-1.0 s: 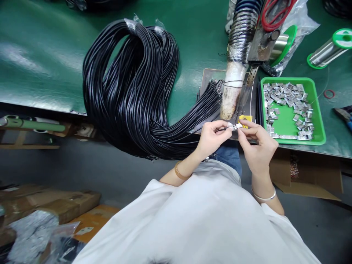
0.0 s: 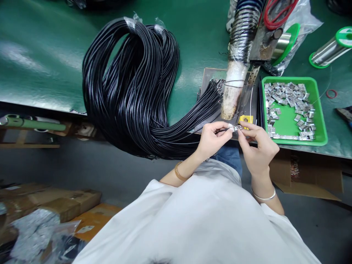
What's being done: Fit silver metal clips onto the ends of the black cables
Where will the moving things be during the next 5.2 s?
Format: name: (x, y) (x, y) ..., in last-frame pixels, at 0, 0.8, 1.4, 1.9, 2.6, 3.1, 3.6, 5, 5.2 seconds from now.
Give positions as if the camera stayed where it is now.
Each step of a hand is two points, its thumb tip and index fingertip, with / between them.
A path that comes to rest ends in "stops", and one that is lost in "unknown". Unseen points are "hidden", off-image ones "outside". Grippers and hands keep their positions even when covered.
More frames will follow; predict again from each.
black cable: (221, 131) (221, 132) (221, 131) (221, 132) (221, 133) (222, 135) (222, 138) (221, 131) (221, 131)
silver metal clip: (237, 128) (238, 128) (238, 128) (238, 128) (237, 125) (236, 127) (238, 136) (234, 127) (236, 126)
left hand: (234, 130)/(233, 132) (234, 132)/(233, 133) (236, 131)/(233, 132) (234, 131)/(233, 135) (231, 130)/(236, 129) (230, 131)/(234, 131) (234, 140)/(235, 141) (233, 129)/(233, 133) (233, 129)/(234, 132)

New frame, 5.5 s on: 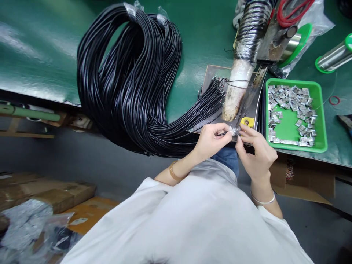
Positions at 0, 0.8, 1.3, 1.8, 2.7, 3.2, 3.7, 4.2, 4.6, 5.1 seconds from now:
black cable: hidden (213, 125) (218, 164) (219, 171) (220, 139) (220, 141) (221, 143) (219, 136) (220, 133) (221, 130)
silver metal clip: hidden hidden hidden hidden (240, 135) (236, 137) (244, 132) (237, 137) (236, 131) (236, 128)
left hand: (232, 133)/(231, 137) (219, 125)/(218, 125) (225, 172)/(229, 174) (236, 178)/(234, 180) (237, 140)/(231, 141) (237, 143)/(235, 144) (234, 142)/(236, 144) (235, 137)/(231, 139) (235, 134)/(234, 137) (235, 131)/(235, 133)
right hand: (238, 140)/(237, 140) (282, 120)/(285, 120) (282, 124)/(285, 125) (286, 118)/(287, 119) (245, 140)/(243, 139) (239, 142)/(238, 140) (250, 139)/(248, 139) (239, 144)/(240, 144) (239, 141)/(240, 142) (239, 136)/(239, 135)

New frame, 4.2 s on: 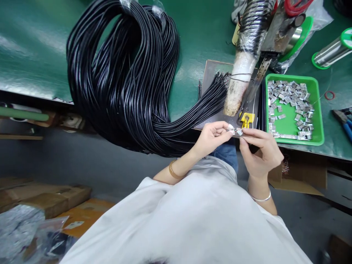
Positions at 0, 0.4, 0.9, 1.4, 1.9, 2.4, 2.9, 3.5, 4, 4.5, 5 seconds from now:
silver metal clip: (239, 132) (238, 126) (238, 124) (239, 124) (240, 126) (240, 125) (240, 126) (241, 124) (240, 128) (241, 133) (242, 134)
thin solder wire: (321, 97) (321, 96) (321, 96) (321, 94) (321, 94) (323, 94) (327, 93) (331, 93) (330, 92) (325, 95) (322, 96)
left hand: (238, 132)/(233, 134) (238, 129)/(236, 132) (237, 126)/(237, 129) (237, 126)/(236, 128) (237, 128)/(236, 129) (238, 127)/(236, 130) (237, 127)/(235, 131) (239, 126)/(236, 129) (239, 130)/(235, 133) (238, 135)/(233, 139) (234, 137)/(235, 137)
right hand: (242, 139)/(243, 139) (241, 137)/(242, 137) (241, 131)/(241, 131) (241, 131)/(241, 131) (260, 132)/(263, 129) (243, 130)/(244, 131) (243, 131)/(245, 132) (246, 132)/(247, 132) (247, 134)/(250, 133) (262, 147)/(259, 143) (248, 136)/(248, 131)

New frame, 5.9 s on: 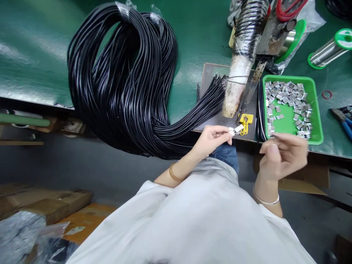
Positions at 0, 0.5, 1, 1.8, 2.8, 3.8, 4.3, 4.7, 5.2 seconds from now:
black cable: (222, 133) (222, 130) (221, 127) (226, 150) hidden hidden hidden hidden hidden
silver metal clip: (239, 128) (237, 126) (237, 125) (237, 152) hidden hidden hidden hidden hidden
black cable: hidden hidden hidden hidden (226, 139) (227, 123) (221, 136) (223, 138) (227, 136)
silver metal clip: hidden hidden hidden hidden hidden (286, 120) (239, 130) stops
thin solder wire: (318, 96) (319, 95) (320, 94) (320, 94) (318, 94) (322, 95) (326, 96) (325, 97) (319, 97)
left hand: (236, 133)/(234, 138) (238, 130)/(235, 131) (236, 126)/(234, 129) (231, 150)/(233, 150) (226, 138)/(225, 140) (225, 128)/(228, 126) (237, 135)/(231, 137) (240, 138)/(236, 139) (236, 137)/(235, 140)
right hand: (267, 140)/(272, 133) (242, 135)/(244, 135) (241, 133)/(242, 133) (303, 133)/(318, 126) (286, 123)/(289, 123) (286, 122)/(290, 124) (243, 135)/(242, 134) (242, 136)/(241, 134) (244, 138)/(239, 134)

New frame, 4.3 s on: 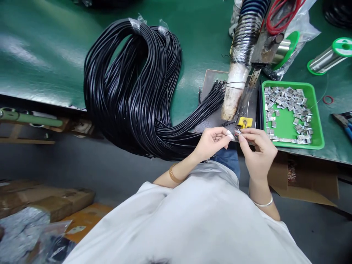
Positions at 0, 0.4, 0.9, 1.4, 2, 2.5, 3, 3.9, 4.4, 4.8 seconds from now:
black cable: (220, 138) (221, 140) (226, 138) (221, 143) (227, 143) (219, 138) (220, 134) (221, 129) stops
silver metal clip: (238, 133) (237, 134) (238, 133) (236, 133) (238, 133) (248, 129) (240, 132) (235, 126) stops
thin solder wire: (319, 101) (318, 102) (312, 102) (308, 102) (304, 100) (302, 101) (304, 102) (307, 100) stops
left hand: (236, 137)/(230, 139) (238, 141)/(235, 142) (234, 140)/(234, 142) (235, 141)/(234, 143) (234, 143)/(238, 144) (234, 138)/(231, 134) (236, 137)/(234, 137) (235, 129)/(233, 130) stops
right hand: (241, 138)/(240, 137) (240, 138)/(239, 137) (242, 141)/(237, 136) (238, 138)/(238, 137) (242, 140)/(241, 138) (258, 136)/(255, 133) (243, 139)/(245, 137) (239, 136)/(240, 135) stops

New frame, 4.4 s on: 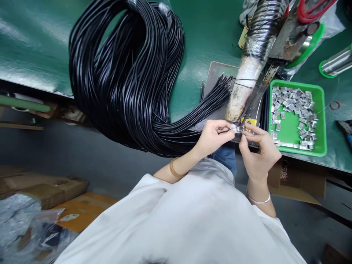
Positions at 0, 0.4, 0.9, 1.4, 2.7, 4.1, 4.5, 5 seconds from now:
black cable: (224, 131) (225, 130) (225, 130) (224, 132) (222, 133) (222, 132) (226, 140) (221, 137)
silver metal clip: (239, 129) (241, 127) (240, 128) (240, 130) (239, 130) (239, 130) (242, 138) (240, 135)
left hand: (239, 133)/(237, 133) (239, 132)/(237, 132) (242, 132)/(238, 131) (239, 133)/(237, 133) (237, 134)/(240, 135) (241, 132)/(236, 132) (242, 143)/(236, 142) (237, 136)/(236, 138)
right hand: (242, 137)/(243, 138) (242, 138)/(243, 139) (242, 136)/(242, 137) (243, 139)/(244, 141) (241, 136)/(241, 136) (240, 139)/(241, 140) (245, 140)/(246, 139) (269, 142)/(279, 136)

